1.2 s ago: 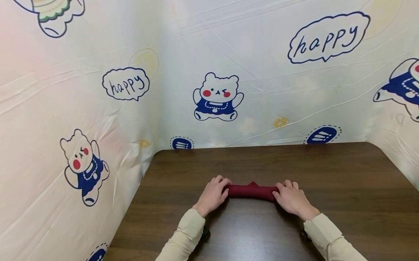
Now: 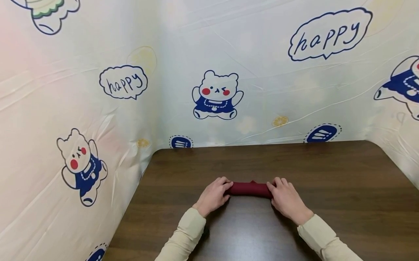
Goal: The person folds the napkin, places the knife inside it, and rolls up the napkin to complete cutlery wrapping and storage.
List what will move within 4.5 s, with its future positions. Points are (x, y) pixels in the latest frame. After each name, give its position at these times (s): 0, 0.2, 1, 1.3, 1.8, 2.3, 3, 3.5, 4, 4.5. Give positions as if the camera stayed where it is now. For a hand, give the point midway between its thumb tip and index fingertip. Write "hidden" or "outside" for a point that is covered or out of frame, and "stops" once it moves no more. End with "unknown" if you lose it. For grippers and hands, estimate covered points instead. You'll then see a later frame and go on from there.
left hand: (226, 190) (225, 189) (225, 188) (225, 188) (227, 186) (227, 186) (226, 186) (227, 185) (227, 183) (227, 181)
right hand: (264, 191) (265, 189) (268, 190) (268, 188) (266, 185) (266, 185) (265, 186) (265, 185) stops

